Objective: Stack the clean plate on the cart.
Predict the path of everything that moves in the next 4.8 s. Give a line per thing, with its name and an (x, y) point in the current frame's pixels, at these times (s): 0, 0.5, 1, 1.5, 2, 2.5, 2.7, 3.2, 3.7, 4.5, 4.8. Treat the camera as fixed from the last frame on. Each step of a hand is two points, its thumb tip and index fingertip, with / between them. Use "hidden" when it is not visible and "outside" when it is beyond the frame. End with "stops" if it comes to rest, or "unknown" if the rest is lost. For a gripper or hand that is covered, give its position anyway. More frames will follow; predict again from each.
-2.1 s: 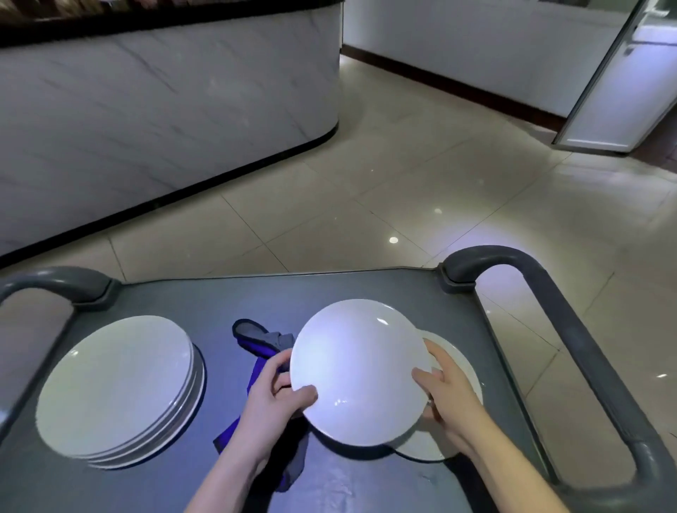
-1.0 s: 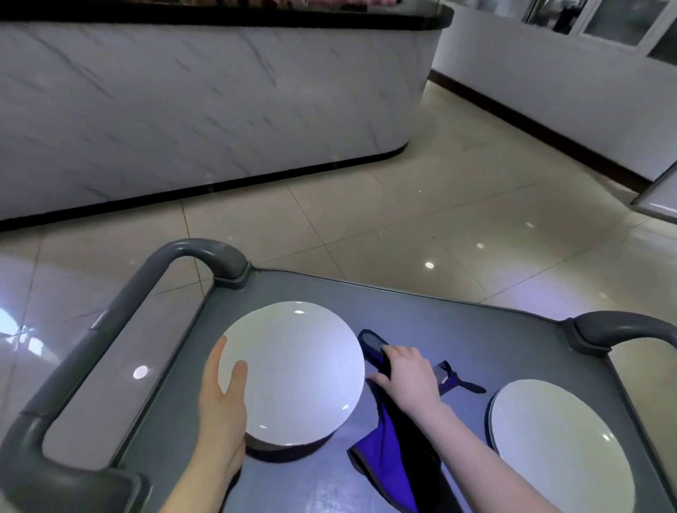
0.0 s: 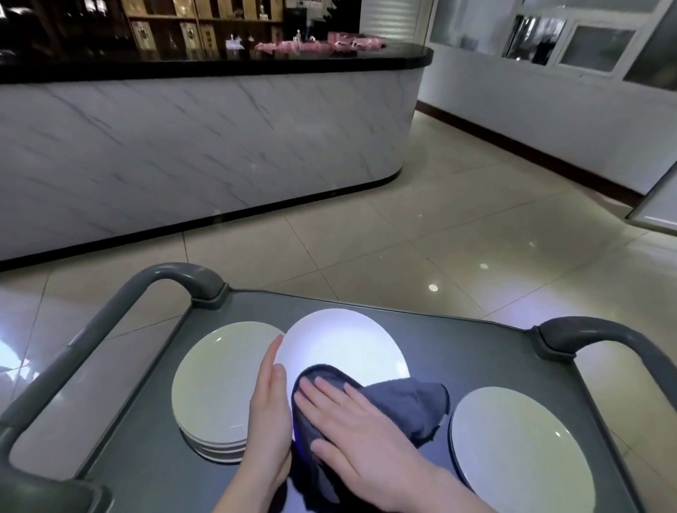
white round plate: (341, 379) (328, 373) (365, 355) (333, 372) (342, 362) (345, 395) (353, 394) (354, 381) (352, 385) (357, 404) (345, 377)
gray and purple cloth: (360, 418) (352, 420) (370, 408) (348, 425) (367, 399) (379, 418) (387, 413) (385, 430) (384, 414) (412, 425) (390, 437)
left hand: (275, 362)/(286, 334) (261, 356)/(265, 324) (301, 353)/(311, 326) (263, 347)/(276, 322) (280, 349)/(298, 326) (288, 353)/(302, 332) (298, 351)/(315, 330) (293, 332)/(309, 317) (291, 342)/(311, 327) (324, 359)/(327, 332) (298, 346)/(300, 328)
right hand: (313, 437)/(296, 388) (349, 384)/(351, 339) (318, 359)/(322, 314) (335, 444)/(323, 397) (302, 408)/(286, 360) (365, 387)/(359, 345) (331, 393)/(314, 352) (378, 394)/(367, 353) (355, 432)/(338, 395) (397, 359)/(400, 342) (394, 384)/(391, 384)

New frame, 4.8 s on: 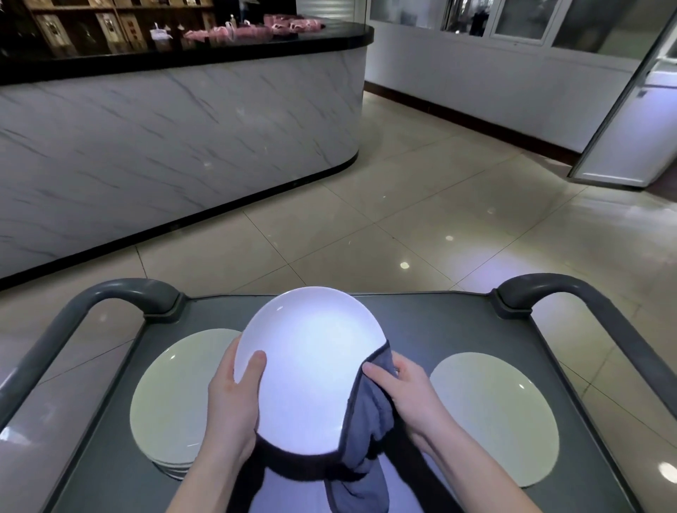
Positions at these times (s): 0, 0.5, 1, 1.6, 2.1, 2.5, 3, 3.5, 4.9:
white round plate: (312, 370) (324, 400) (329, 354) (321, 376) (331, 409) (323, 358) (321, 402) (326, 378) (321, 381)
gray and purple cloth: (365, 421) (369, 415) (350, 406) (371, 410) (382, 411) (346, 406) (365, 414) (377, 413) (378, 418)
left hand: (259, 348)/(257, 329) (311, 343)/(315, 314) (265, 342)/(281, 337) (265, 331)/(284, 332) (311, 344)/(311, 358) (271, 337)/(281, 335) (313, 347)/(304, 366) (281, 335)/(295, 339) (269, 344)/(281, 367)
right hand: (363, 368)/(360, 369) (349, 344)/(365, 358) (380, 334)/(373, 339) (366, 342)/(362, 345) (355, 351)/(374, 358) (377, 337)/(366, 337) (336, 346)/(359, 353) (372, 352)/(371, 360) (372, 358)/(371, 369)

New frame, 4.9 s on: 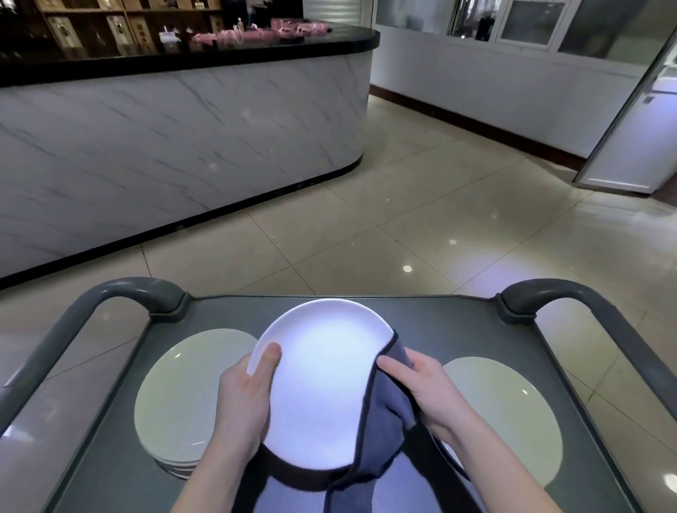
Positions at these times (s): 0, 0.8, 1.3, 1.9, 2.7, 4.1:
white round plate: (325, 383) (341, 356) (333, 403) (332, 396) (333, 374) (339, 361)
gray and purple cloth: (381, 421) (356, 411) (380, 407) (392, 411) (364, 405) (362, 412)
left hand: (273, 344)/(285, 368) (294, 350)/(288, 326) (315, 354)/(325, 332) (299, 346)/(304, 310) (287, 338)/(299, 328) (274, 336)/(294, 346)
right hand: (375, 360)/(374, 371) (392, 340)/(380, 341) (347, 342)/(380, 348) (374, 353)/(373, 355) (372, 330)/(372, 337) (392, 347)/(380, 344)

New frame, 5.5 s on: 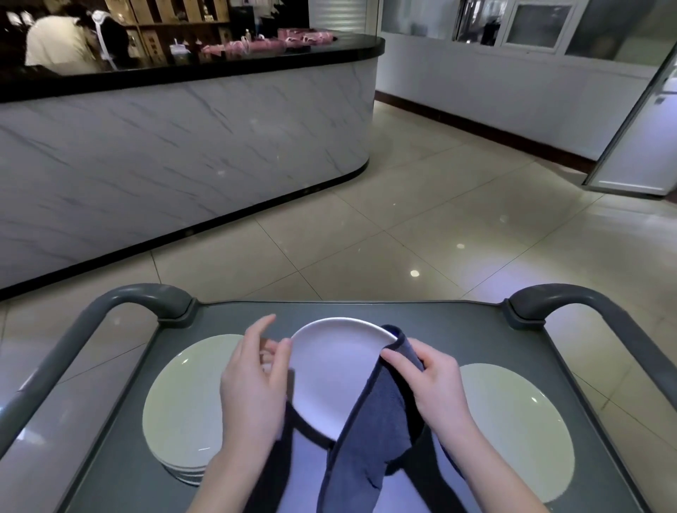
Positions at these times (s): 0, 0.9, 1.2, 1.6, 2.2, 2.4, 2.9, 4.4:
white round plate: (344, 379) (323, 389) (323, 383) (302, 381) (299, 387) (292, 387) (291, 378) (208, 396)
gray and purple cloth: (372, 423) (367, 431) (353, 422) (340, 423) (337, 433) (346, 445) (336, 450) (336, 450)
left hand: (286, 340)/(279, 315) (300, 399)/(296, 375) (274, 369)/(283, 346) (257, 362)/(267, 339) (249, 368)/(261, 344) (232, 369)/(241, 343) (225, 355)/(228, 347) (141, 416)/(149, 384)
right hand: (384, 350)/(397, 371) (369, 370)/(365, 373) (320, 448)/(312, 406) (327, 368)/(317, 334) (323, 368)/(313, 337) (345, 418)/(333, 382) (346, 400)/(330, 383) (268, 370)/(245, 354)

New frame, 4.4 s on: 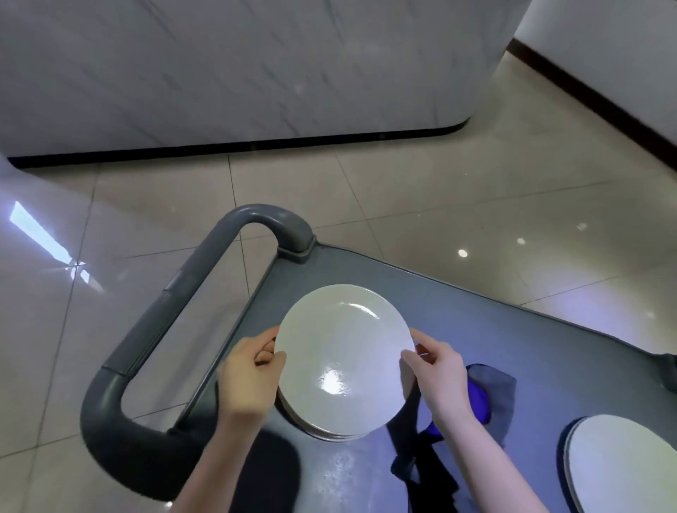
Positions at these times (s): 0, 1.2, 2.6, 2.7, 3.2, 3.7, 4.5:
gray and purple cloth: (465, 428) (465, 428) (465, 428) (465, 428) (465, 428) (465, 428) (455, 440)
white round plate: (635, 481) (635, 481) (629, 501) (629, 499) (612, 468) (502, 395) (402, 362)
left hand: (276, 357)/(287, 327) (289, 352)/(296, 326) outside/(590, 466) outside/(595, 468) (576, 494)/(583, 451) (482, 401)/(489, 383) (370, 354)/(376, 341)
right hand: (407, 353)/(395, 332) (426, 358)/(422, 338) outside outside outside (571, 433)/(577, 402) (429, 480)/(424, 450)

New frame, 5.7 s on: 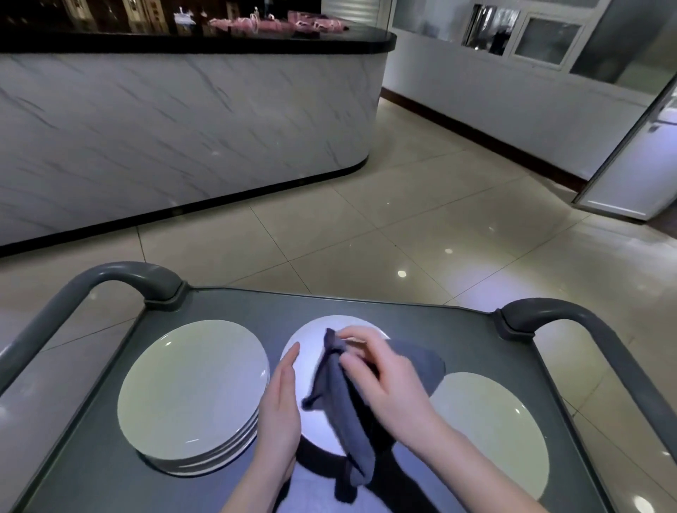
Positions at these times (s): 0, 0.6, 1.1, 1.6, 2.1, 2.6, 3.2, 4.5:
gray and purple cloth: (358, 402) (379, 394) (366, 418) (371, 389) (353, 416) (364, 397) (356, 400) (362, 439)
white round plate: (336, 381) (354, 372) (346, 389) (344, 377) (338, 377) (335, 386) (278, 373) (294, 399)
left hand: (288, 365)/(303, 344) (300, 364)/(303, 336) (291, 364)/(294, 336) (297, 363)/(300, 331) (283, 350)/(290, 328) (290, 367)/(289, 337) (226, 364)/(223, 338) (246, 383)/(245, 356)
right hand: (343, 356)/(333, 336) (321, 397)/(311, 368) (364, 445)/(346, 409) (343, 352)/(341, 321) (332, 436)/(314, 411) (350, 362)/(348, 333) (391, 426)/(389, 395) (368, 445)/(364, 415)

